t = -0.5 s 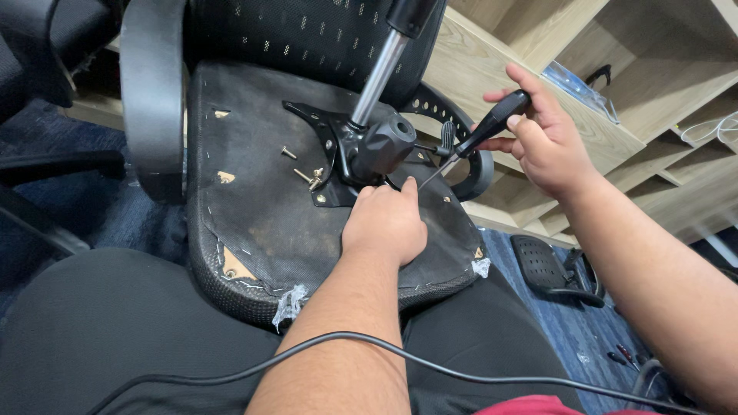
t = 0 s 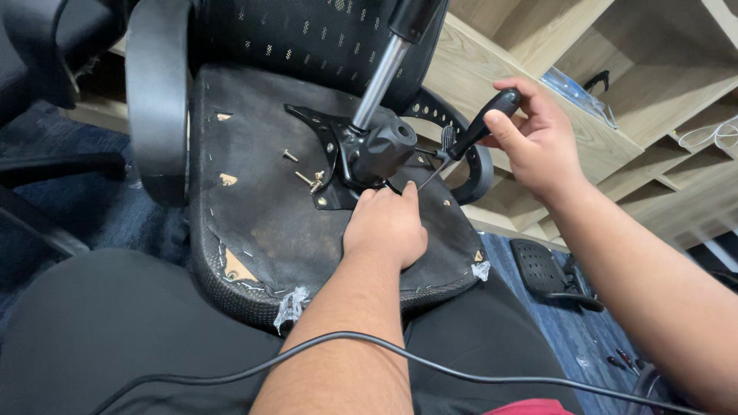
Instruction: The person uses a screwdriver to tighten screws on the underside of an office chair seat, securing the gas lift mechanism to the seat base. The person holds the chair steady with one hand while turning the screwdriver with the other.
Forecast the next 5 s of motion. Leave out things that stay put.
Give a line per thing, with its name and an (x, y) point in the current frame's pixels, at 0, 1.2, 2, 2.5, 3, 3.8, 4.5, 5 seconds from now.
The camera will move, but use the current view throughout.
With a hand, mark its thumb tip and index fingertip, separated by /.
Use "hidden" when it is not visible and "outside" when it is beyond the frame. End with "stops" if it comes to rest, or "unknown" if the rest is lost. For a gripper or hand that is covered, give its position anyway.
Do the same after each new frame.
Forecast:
right hand: (494, 115)/(495, 86) (501, 113)/(507, 85) (512, 115)/(510, 92) (510, 117)/(509, 92) (512, 117)/(508, 92) (518, 108)/(513, 84) (497, 121)/(510, 90) (489, 123)/(510, 93)

